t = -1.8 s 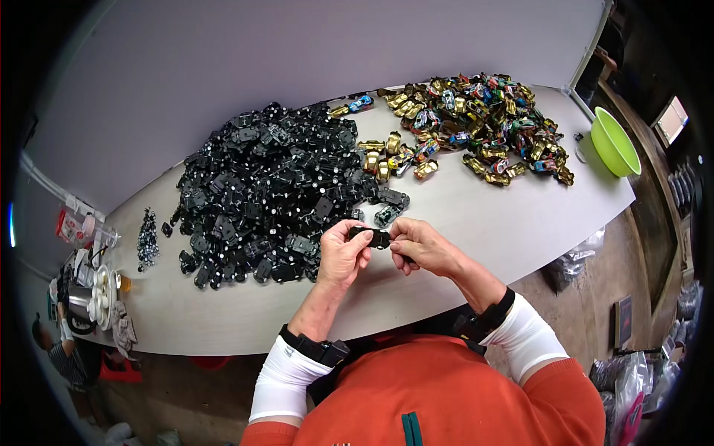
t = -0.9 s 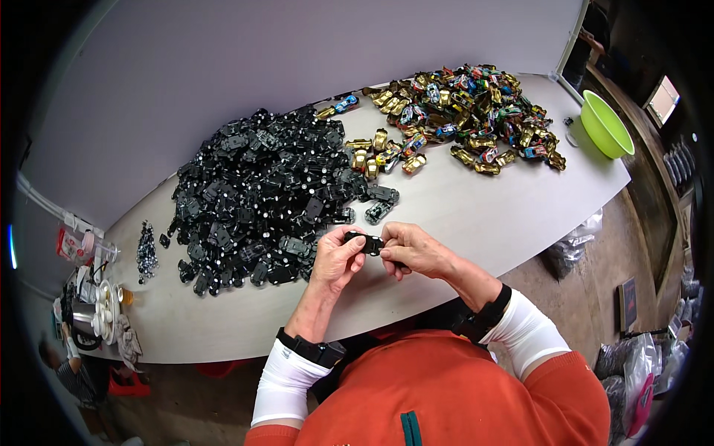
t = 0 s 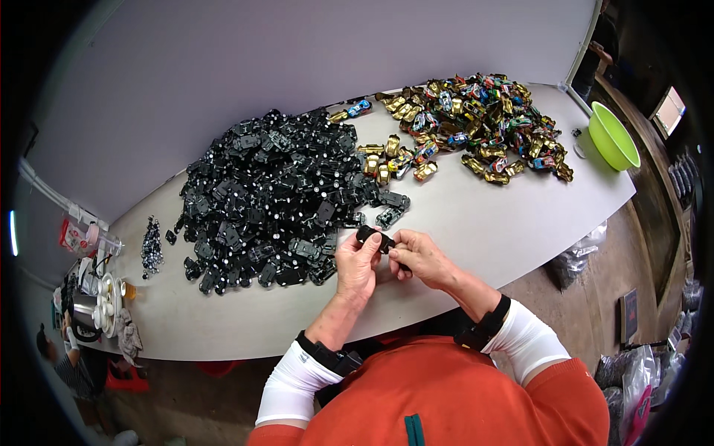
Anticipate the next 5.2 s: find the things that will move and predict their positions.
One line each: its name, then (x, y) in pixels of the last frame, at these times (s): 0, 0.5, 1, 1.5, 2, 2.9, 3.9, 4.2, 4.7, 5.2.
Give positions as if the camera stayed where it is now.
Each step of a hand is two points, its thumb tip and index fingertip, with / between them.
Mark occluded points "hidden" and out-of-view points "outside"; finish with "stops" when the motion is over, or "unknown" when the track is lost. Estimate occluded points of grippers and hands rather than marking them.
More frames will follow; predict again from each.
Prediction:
toy car with black underside: (375, 240) (375, 262) (382, 263) (380, 258) (384, 258) hidden hidden hidden hidden hidden
black toy car chassis: (394, 201) (394, 201) (394, 201) (394, 201) (394, 201) (382, 205) (362, 226) (360, 229) (357, 233) (359, 235)
black toy car chassis: hidden hidden hidden hidden hidden hidden (393, 201) (392, 219) (382, 230) (382, 230)
red, blue and gold car shell: (425, 171) (425, 171) (425, 171) (425, 171) (425, 171) (425, 171) (425, 171) (425, 171) (419, 172) (426, 215)
small dark-handled tool: (403, 265) (418, 266) (417, 272) hidden hidden hidden hidden hidden hidden hidden
left hand: (377, 235)/(376, 231) (380, 267)/(387, 263) (389, 267)/(393, 266) (388, 263)/(393, 258) (390, 263)/(395, 259) (369, 245)/(365, 234) (360, 225)/(363, 213) (356, 228)/(358, 216) (354, 232)/(358, 218) (351, 233)/(364, 218)
right hand: (391, 252)/(390, 253) (403, 258)/(397, 257) (402, 265)/(401, 262) (396, 256)/(395, 254) (399, 260)/(398, 259) (389, 213)/(381, 198) (400, 213)/(401, 203) (390, 213)/(388, 206) (429, 180)/(421, 177) (422, 205)/(422, 203)

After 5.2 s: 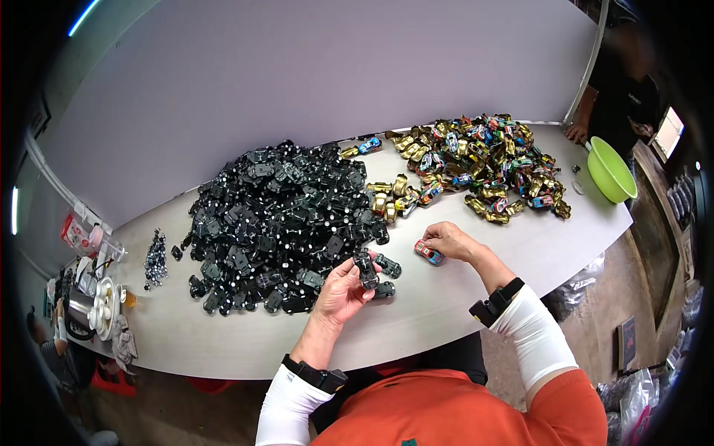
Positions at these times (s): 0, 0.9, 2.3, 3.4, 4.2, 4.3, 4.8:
black toy car chassis: (366, 270) (369, 270) (375, 265) (371, 273) (353, 269) (352, 267) (364, 269)
red, blue and gold car shell: (428, 252) (422, 254) (386, 261) (379, 271) (356, 263) (356, 263) (367, 266)
small dark-handled tool: hidden hidden (404, 263) (400, 279) hidden hidden hidden
left hand: (357, 267)/(370, 253) (362, 270)/(370, 252) (376, 274)/(374, 250) (385, 280)/(383, 259) (350, 262)/(348, 260) (349, 260)/(349, 257) (359, 261)/(361, 258)
right hand: (425, 243)/(425, 241) (426, 263)/(424, 249) (388, 279)/(393, 258) (387, 286)/(383, 269) (396, 267)/(385, 255) (389, 275)/(378, 265) (386, 279)/(382, 278)

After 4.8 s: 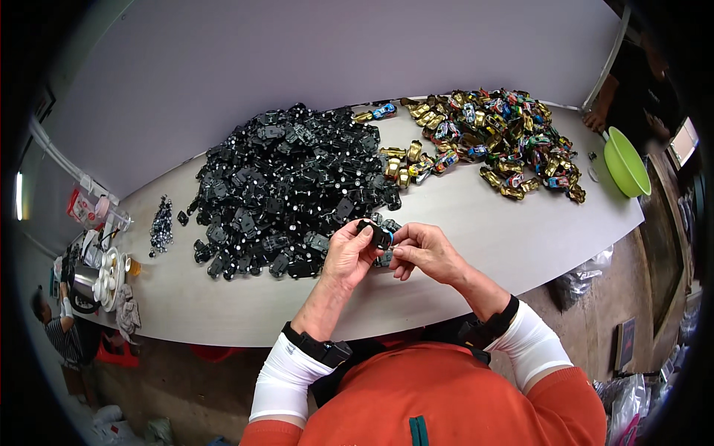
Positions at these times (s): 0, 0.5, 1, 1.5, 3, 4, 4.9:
black toy car chassis: (375, 234) (378, 233) (378, 230) (384, 248) (385, 258) (361, 234) hidden
red, blue and gold car shell: (378, 231) (382, 235) (386, 239) (389, 243) hidden hidden hidden
left hand: (370, 226)/(373, 223) (374, 224)/(375, 220) (377, 221)/(380, 218) (389, 249)/(395, 244) (392, 259)/(398, 263) (357, 226)/(367, 222) (390, 333)/(385, 319)
right hand: (397, 247)/(393, 245) (398, 244)/(399, 242) (398, 251)/(396, 251) (403, 244)/(399, 243) (404, 250)/(399, 251) (402, 240)/(394, 240) (413, 246)/(421, 234)

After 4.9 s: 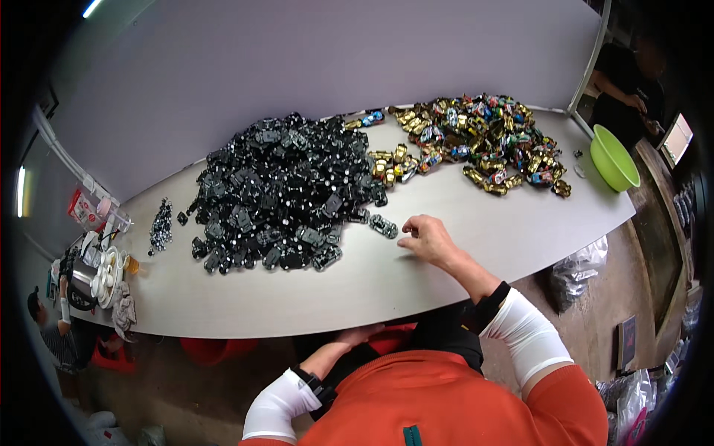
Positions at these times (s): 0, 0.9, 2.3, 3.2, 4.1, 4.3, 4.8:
black toy car chassis: (383, 226) (355, 256) (362, 255) (357, 248) (371, 245) (374, 242) (378, 244)
blue and gold car shell: (431, 159) (427, 152) (414, 225) (391, 229) (376, 237) stops
left hand: (381, 331)/(376, 318) (352, 253)/(355, 243) (355, 253)/(360, 238) (350, 249)/(352, 229) (374, 255)/(374, 231) (376, 253)/(375, 227) (379, 254)/(379, 228)
right hand: (399, 241)/(407, 230) (436, 165)/(428, 160) (417, 234)/(415, 220) (400, 236)/(399, 230) (384, 256)/(380, 226) (386, 255)/(378, 224) (391, 252)/(382, 223)

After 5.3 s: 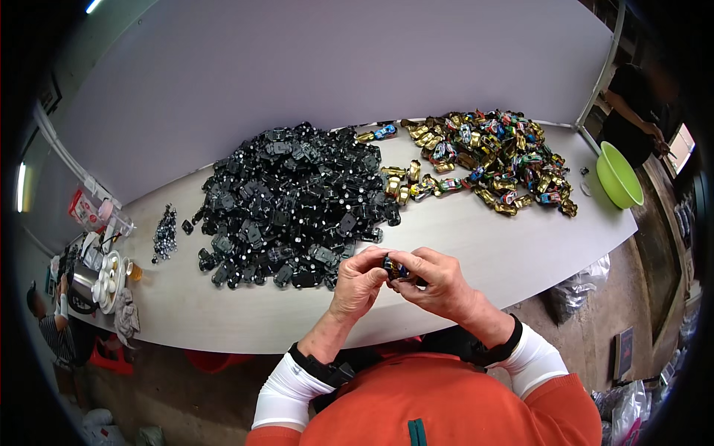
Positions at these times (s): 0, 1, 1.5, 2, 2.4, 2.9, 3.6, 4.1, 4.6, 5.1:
black toy car chassis: (390, 268) (380, 263) (382, 266) (389, 259) (382, 251) (390, 278) (391, 278) (388, 296) hidden hidden
left hand: (387, 272)/(391, 252) (379, 258)/(380, 253) (379, 260)/(382, 257) (391, 255)/(389, 253) (382, 245)/(382, 243) (394, 279)/(400, 274) (394, 279)/(399, 277) (395, 307)/(400, 304) (381, 361)/(382, 351) (356, 356)/(365, 342)
right hand: (400, 280)/(393, 254) (403, 264)/(400, 260) (404, 268)/(394, 265) (408, 257)/(400, 253) (406, 266)/(394, 265) (415, 277)/(409, 278) (406, 275)/(403, 280) (413, 281)/(405, 286) (461, 217)/(464, 217) (435, 199)/(433, 185)

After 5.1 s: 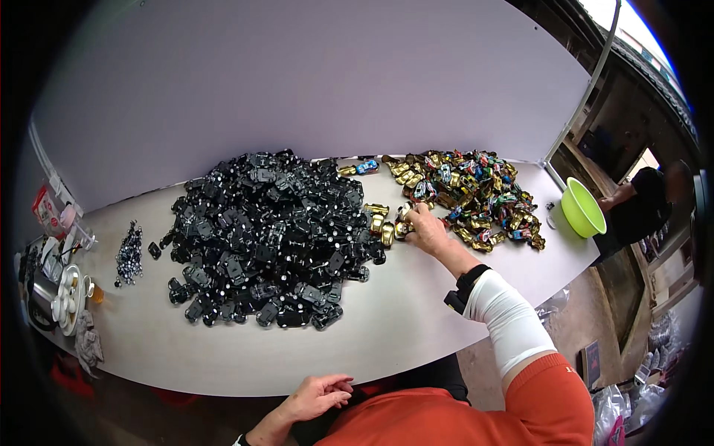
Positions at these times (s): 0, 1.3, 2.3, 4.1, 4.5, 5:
yellow and gold car shell: (406, 221) (390, 310) stops
left hand: (345, 393)/(352, 378) (371, 314)/(373, 307) (371, 317)/(374, 313) (379, 320)/(374, 297) (379, 325)/(374, 302) (385, 320)/(382, 296)
right hand: (413, 236)/(411, 222) (391, 323)/(385, 306) (393, 324)/(384, 310) (387, 323)/(389, 303) (389, 333)/(388, 313) (388, 326)/(391, 304)

